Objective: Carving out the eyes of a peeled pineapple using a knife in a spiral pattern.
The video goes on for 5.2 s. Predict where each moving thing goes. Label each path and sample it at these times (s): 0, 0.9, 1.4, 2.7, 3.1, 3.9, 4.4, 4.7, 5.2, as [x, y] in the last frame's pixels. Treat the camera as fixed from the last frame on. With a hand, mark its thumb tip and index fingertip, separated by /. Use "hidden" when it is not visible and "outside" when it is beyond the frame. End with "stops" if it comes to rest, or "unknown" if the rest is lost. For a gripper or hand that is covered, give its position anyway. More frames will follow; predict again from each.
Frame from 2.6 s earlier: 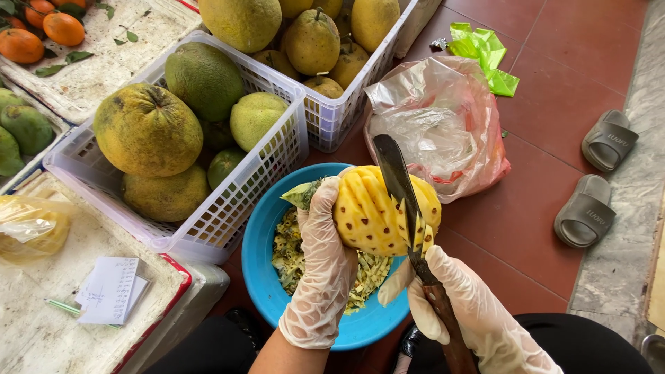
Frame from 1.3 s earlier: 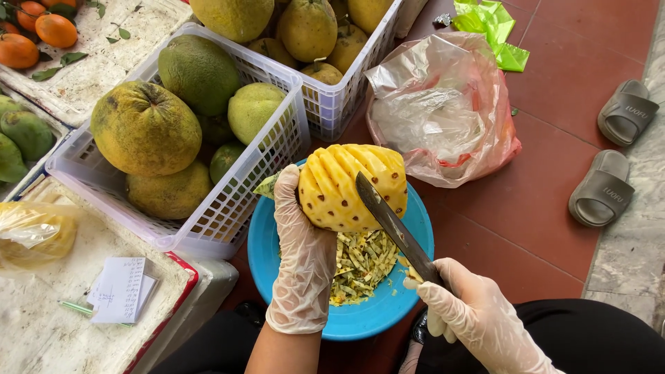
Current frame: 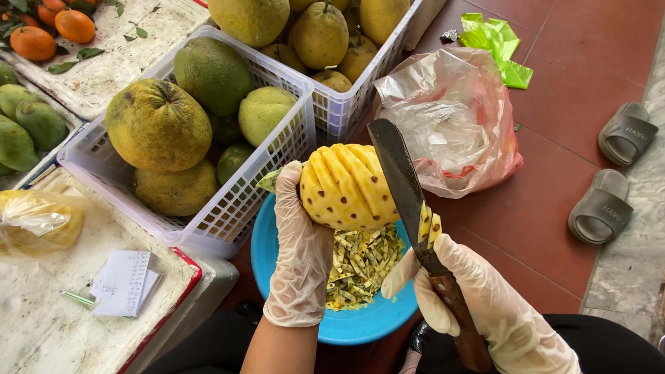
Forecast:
peeled pineapple: [348, 187] [356, 194] [353, 197] [356, 206] [359, 200] [359, 200] [362, 201] [371, 207] [364, 191]
knife with wooden handle: [426, 249] [450, 254] [423, 264] [439, 266] [446, 262] [416, 262] [432, 263] [423, 258] [427, 265]
left hand: [292, 171]/[309, 161] [301, 175]/[316, 164] [300, 175]/[317, 170] [316, 176]/[318, 172] [314, 174]/[321, 171] [313, 176]/[315, 173] [318, 173]/[321, 171] [326, 176]/[332, 174] [309, 169]/[322, 172]
right hand: [445, 233]/[393, 293] [458, 256]/[411, 289] [417, 278]/[415, 293] [461, 255]/[407, 315] [462, 260]/[414, 305] [410, 274]/[411, 282] [445, 264]/[437, 308] [437, 253]/[426, 300] [424, 285]/[429, 291]

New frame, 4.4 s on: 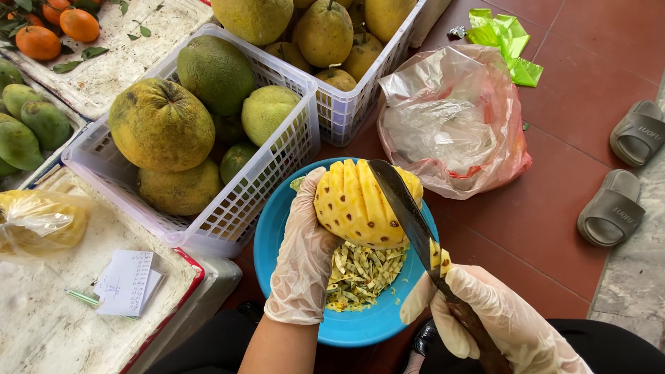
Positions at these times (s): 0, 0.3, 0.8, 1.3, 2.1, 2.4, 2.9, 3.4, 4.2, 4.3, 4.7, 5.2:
peeled pineapple: [366, 203] [375, 209] [368, 192] [374, 197] [380, 202] [387, 207] [374, 193] [354, 188] [376, 201] [375, 201] [386, 211] [390, 217]
knife with wooden handle: [436, 268] [427, 263] [432, 270] [418, 249] [440, 269] [427, 259] [421, 267] [438, 274] [440, 266] [444, 289] [463, 262] [460, 270]
left hand: [321, 174]/[325, 172] [329, 178]/[336, 175] [313, 171]/[326, 174] [318, 173]/[328, 175] [328, 173]/[340, 175] [333, 177]/[343, 179] [313, 176]/[317, 178] [297, 170]/[308, 170] [324, 180]/[341, 181] [322, 176]/[338, 177] [335, 178]/[353, 179] [342, 180]/[359, 183]
right hand: [450, 269]/[442, 313] [442, 258]/[431, 306] [428, 290]/[433, 296] [412, 266]/[417, 270] [453, 268]/[426, 308] [437, 251]/[418, 297] [423, 280]/[409, 295] [443, 287]/[426, 293] [437, 294]/[445, 274] [449, 310]/[444, 299] [482, 274]/[462, 308] [476, 278]/[460, 309]

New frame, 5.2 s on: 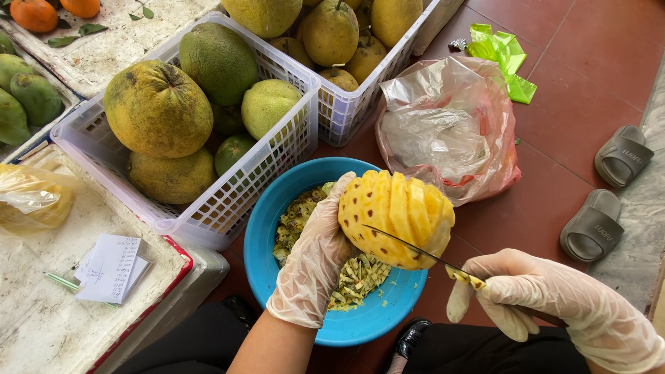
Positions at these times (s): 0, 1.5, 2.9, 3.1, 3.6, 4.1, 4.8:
peeled pineapple: [395, 219] [382, 189] [382, 192] [388, 195] [396, 199] [392, 195] [397, 198]
knife with wooden handle: [465, 276] [412, 265] [422, 262] [422, 256] [424, 252] [430, 262] [443, 267]
left hand: [349, 179]/[366, 184] [319, 177]/[313, 166] [317, 173]/[321, 168] [324, 176]/[325, 173] [342, 180]/[338, 172] [338, 177]/[341, 162] [348, 181]/[348, 164]
right hand: [483, 285]/[461, 315] [408, 278]/[400, 291] [439, 266]/[397, 307] [438, 260]/[405, 301] [439, 250]/[413, 307] [455, 264]/[408, 300] [456, 278]/[406, 307]

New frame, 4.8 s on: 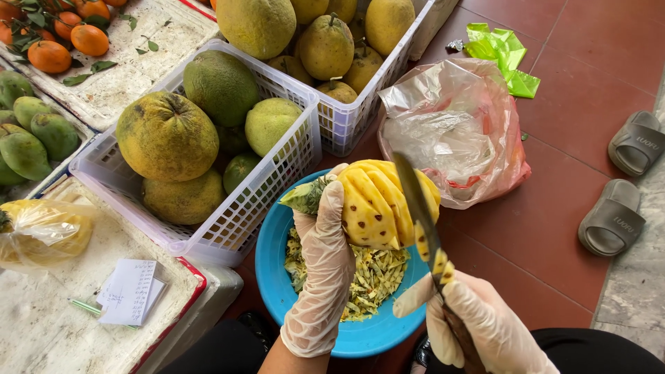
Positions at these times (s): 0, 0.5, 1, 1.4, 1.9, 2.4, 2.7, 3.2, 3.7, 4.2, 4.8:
peeled pineapple: [384, 204] [381, 201] [357, 189] [350, 183] [362, 187] [365, 189] [371, 193] [375, 199] [377, 198] [388, 207] [370, 195]
knife with wooden handle: [436, 268] [410, 264] [413, 291] [412, 293] [391, 265] [391, 268] [390, 263] [405, 261] [406, 264] [405, 259] [398, 276]
left hand: [335, 191]/[335, 175] [336, 193]/[337, 168] [303, 185]/[298, 175] [292, 181]/[287, 174] [304, 184]/[302, 174] [310, 185]/[308, 171] [316, 189]/[315, 176] [319, 187]/[316, 179] [321, 185]/[319, 179] [340, 190]/[338, 180] [343, 189]/[328, 182]
right hand: [448, 279]/[404, 310] [421, 281]/[403, 300] [429, 310]/[392, 325] [425, 309]/[388, 329] [383, 282]/[382, 289] [384, 284]/[387, 289] [385, 280]/[381, 289] [414, 274]/[395, 315] [424, 269]/[409, 325] [424, 248]/[417, 313] [404, 291]/[385, 307]

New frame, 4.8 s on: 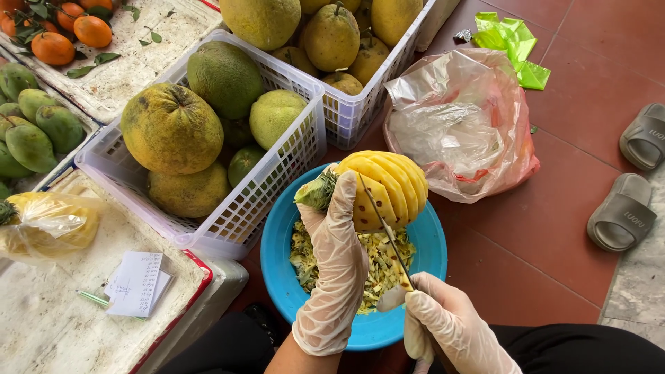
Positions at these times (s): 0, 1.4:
peeled pineapple: [377, 191] [401, 200]
knife with wooden handle: [405, 273] [424, 270]
left hand: [349, 185]/[334, 177] [400, 211]/[358, 169]
right hand: [412, 289]/[392, 305] [432, 293]/[413, 307]

